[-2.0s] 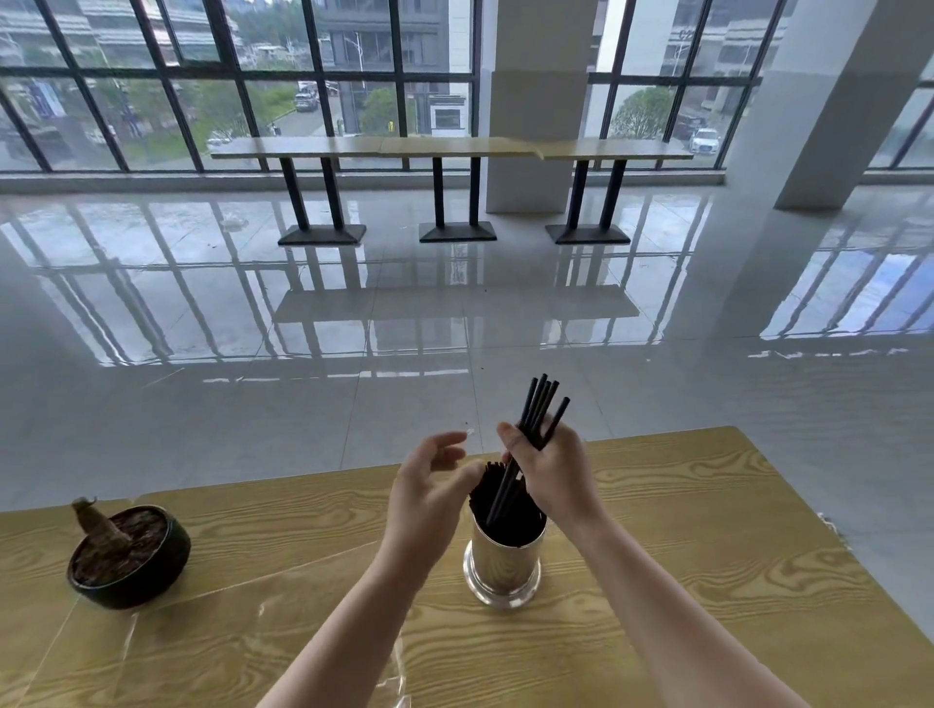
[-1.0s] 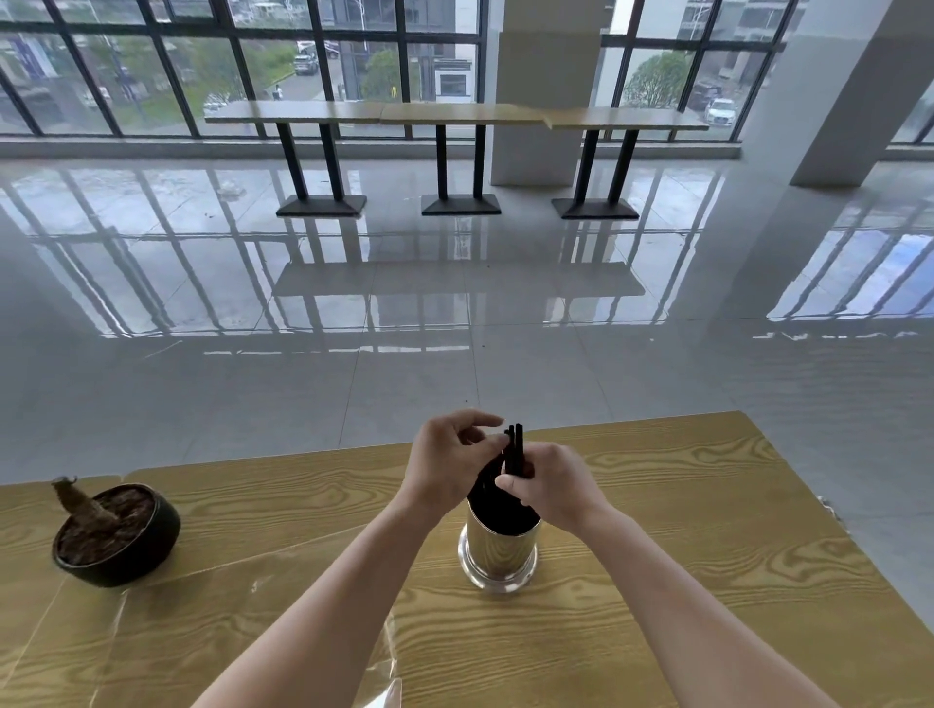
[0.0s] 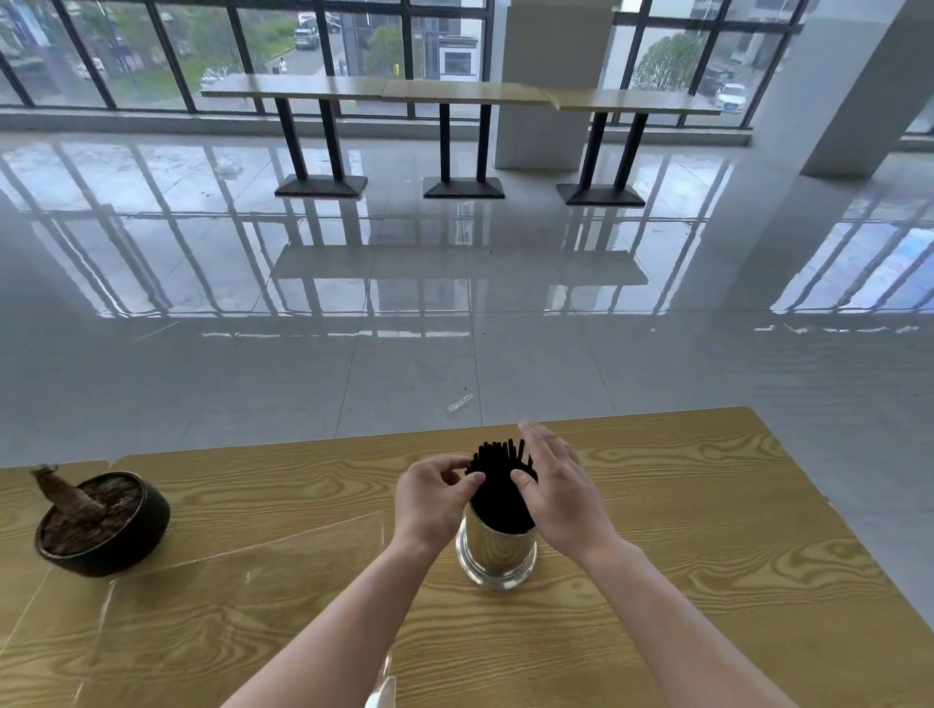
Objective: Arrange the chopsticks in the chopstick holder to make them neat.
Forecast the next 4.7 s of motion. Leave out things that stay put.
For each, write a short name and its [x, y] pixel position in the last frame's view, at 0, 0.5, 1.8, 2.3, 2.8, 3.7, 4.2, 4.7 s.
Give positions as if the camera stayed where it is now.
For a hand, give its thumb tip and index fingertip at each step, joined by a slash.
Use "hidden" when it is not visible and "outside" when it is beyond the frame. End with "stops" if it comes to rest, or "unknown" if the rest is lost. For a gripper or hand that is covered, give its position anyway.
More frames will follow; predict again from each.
small bunch of black chopsticks: hidden hidden hidden [464, 461] [442, 440] [496, 469] [539, 444] [531, 462]
left hand: [481, 471]/[476, 461] [478, 467]/[480, 465] [470, 463]/[478, 468] [418, 406]/[419, 400] [372, 420]/[368, 410] [416, 495]/[445, 493] [512, 488]/[510, 453] [475, 497]/[455, 468]
right hand: [515, 469]/[524, 417] [512, 450]/[511, 422] [505, 448]/[481, 429] [537, 452]/[515, 427] [485, 466]/[444, 487] [488, 435]/[484, 462] [515, 432]/[519, 462] [502, 469]/[520, 483]

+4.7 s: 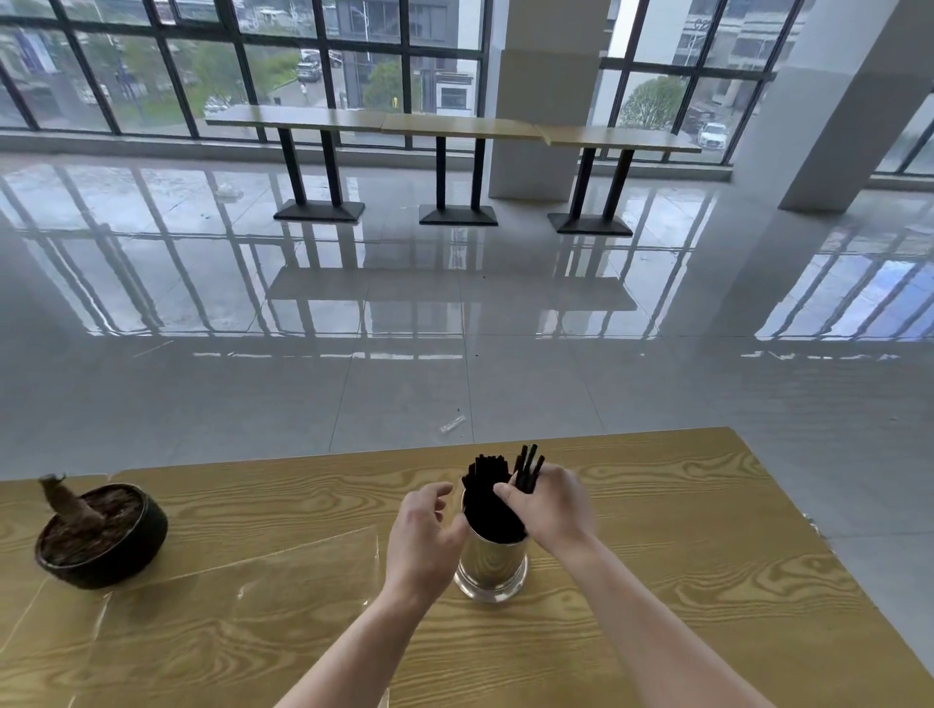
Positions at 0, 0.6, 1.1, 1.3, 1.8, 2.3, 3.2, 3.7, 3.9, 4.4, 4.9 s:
small bunch of black chopsticks: hidden hidden hidden hidden hidden hidden [483, 460] [455, 441] [461, 435] [473, 459] [502, 470]
left hand: [469, 507]/[450, 480] [472, 493]/[456, 465] [471, 479]/[473, 475] [475, 479]/[479, 474] [473, 479]/[481, 481] [474, 462]/[473, 462] [472, 434]/[473, 430] [398, 404]/[395, 398] [385, 417]/[387, 413] [393, 480]/[393, 475] [432, 516]/[435, 508]
right hand: [495, 480]/[512, 494] [508, 485]/[507, 463] [513, 449]/[503, 456] [506, 448]/[499, 457] [497, 453]/[494, 462] [502, 428]/[500, 433] [511, 432]/[505, 437] [521, 480]/[513, 491] [498, 469]/[474, 487] [515, 451]/[511, 451] [541, 435]/[531, 443]

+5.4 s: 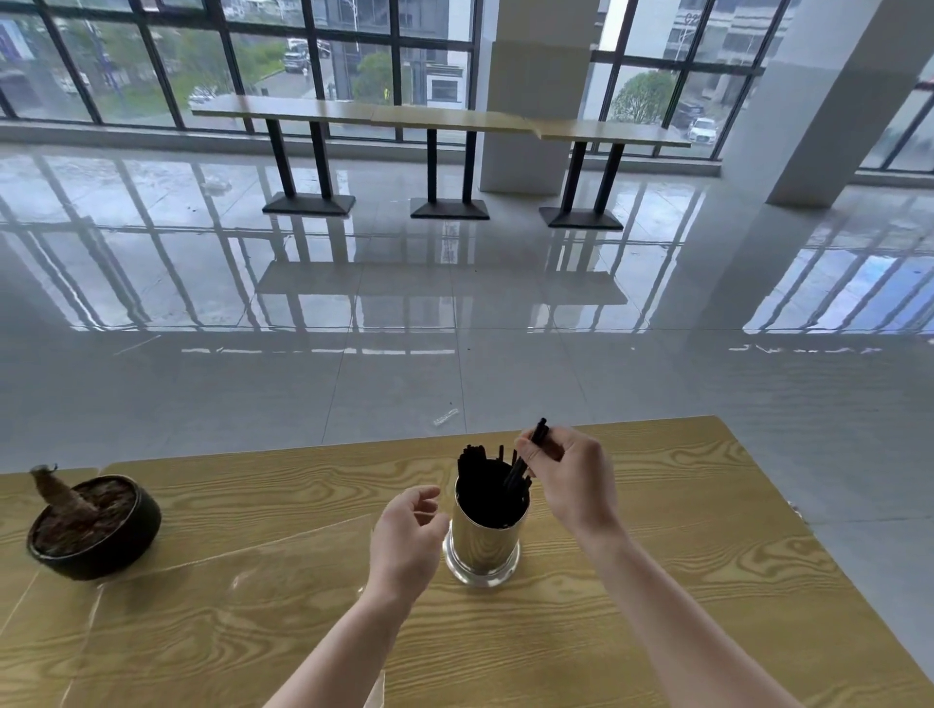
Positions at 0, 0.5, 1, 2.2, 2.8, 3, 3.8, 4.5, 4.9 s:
left hand: [443, 515]/[440, 490] [500, 526]/[451, 463] [514, 529]/[470, 487] [488, 476]/[468, 454] [494, 477]/[472, 448] [479, 495]/[469, 458] [511, 529]/[453, 455] [466, 457]/[457, 443] [472, 464]/[460, 458]
right hand: [516, 441]/[519, 444] [489, 473]/[495, 433] [555, 484]/[540, 463] [488, 465]/[487, 451] [493, 463]/[497, 444] [509, 468]/[507, 449] [523, 476]/[506, 455] [497, 458]/[509, 452] [502, 453]/[504, 460]

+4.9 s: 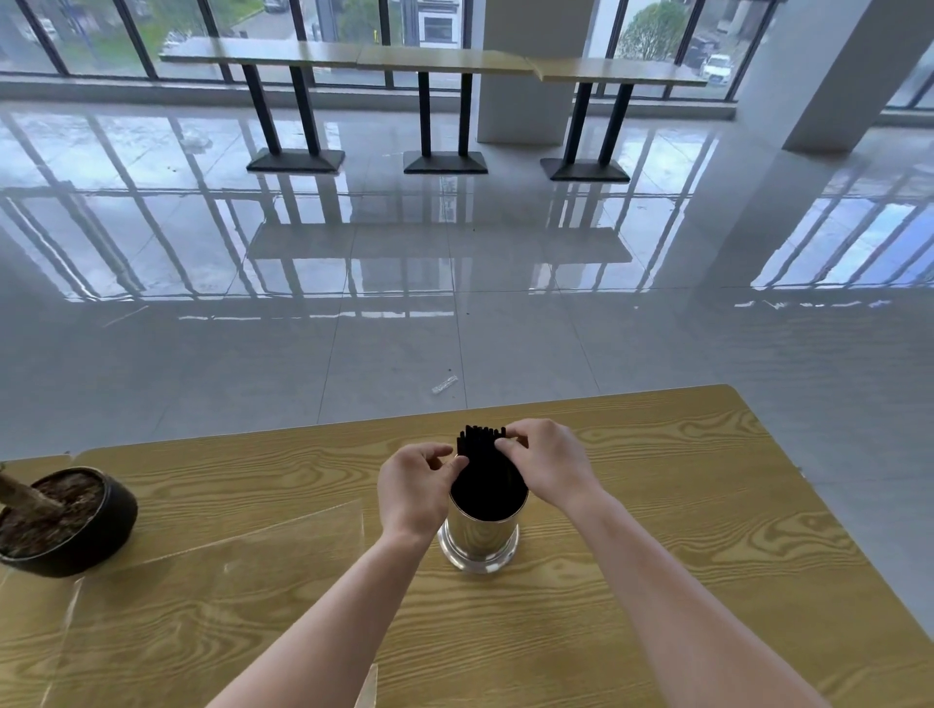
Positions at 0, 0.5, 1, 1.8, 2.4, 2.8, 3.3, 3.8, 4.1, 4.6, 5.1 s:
left hand: [465, 453]/[452, 445] [471, 455]/[485, 471] [470, 512]/[455, 476] [467, 459]/[453, 456] [466, 447]/[461, 436] [450, 465]/[440, 439] [467, 478]/[439, 436] [468, 481]/[439, 437] [472, 485]/[444, 439] [469, 484]/[443, 423] [459, 492]/[434, 432]
right hand: [498, 440]/[501, 446] [490, 446]/[503, 473] [540, 444]/[530, 440] [498, 452]/[511, 422] [487, 441]/[494, 438] [510, 451]/[513, 423] [506, 455]/[513, 461] [516, 450]/[504, 447] [500, 461]/[503, 429] [484, 460]/[483, 406] [512, 459]/[526, 409]

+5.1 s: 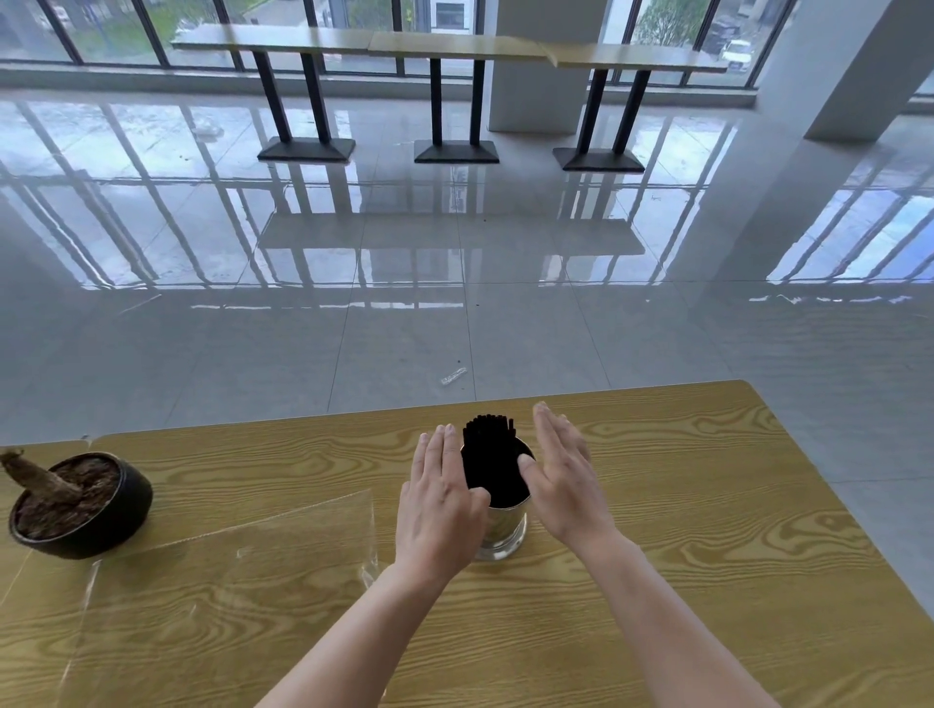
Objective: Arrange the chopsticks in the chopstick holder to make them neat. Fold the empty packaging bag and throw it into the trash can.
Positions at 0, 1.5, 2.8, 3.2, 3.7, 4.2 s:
clear plastic packaging bag: [223, 606] [223, 606] [218, 662] [215, 671] outside outside
left hand: [470, 484]/[445, 424] [472, 483]/[445, 432] outside outside outside outside
right hand: [524, 452]/[538, 402] [506, 462]/[526, 418] [344, 642]/[379, 618] [350, 644]/[357, 642] [171, 682]/[179, 649] outside

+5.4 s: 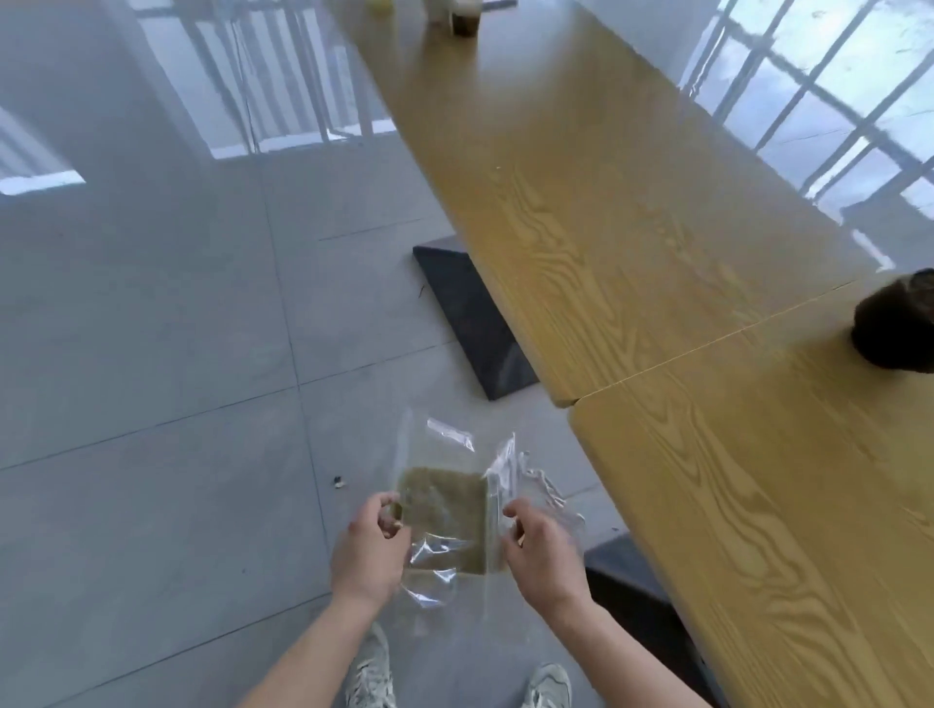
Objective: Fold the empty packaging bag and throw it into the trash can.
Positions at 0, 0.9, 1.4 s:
left hand: [405, 530]/[402, 501] [423, 529]/[427, 521] [426, 524]/[425, 509]
right hand: [511, 531]/[503, 521] [475, 528]/[469, 527] [468, 524]/[465, 511]

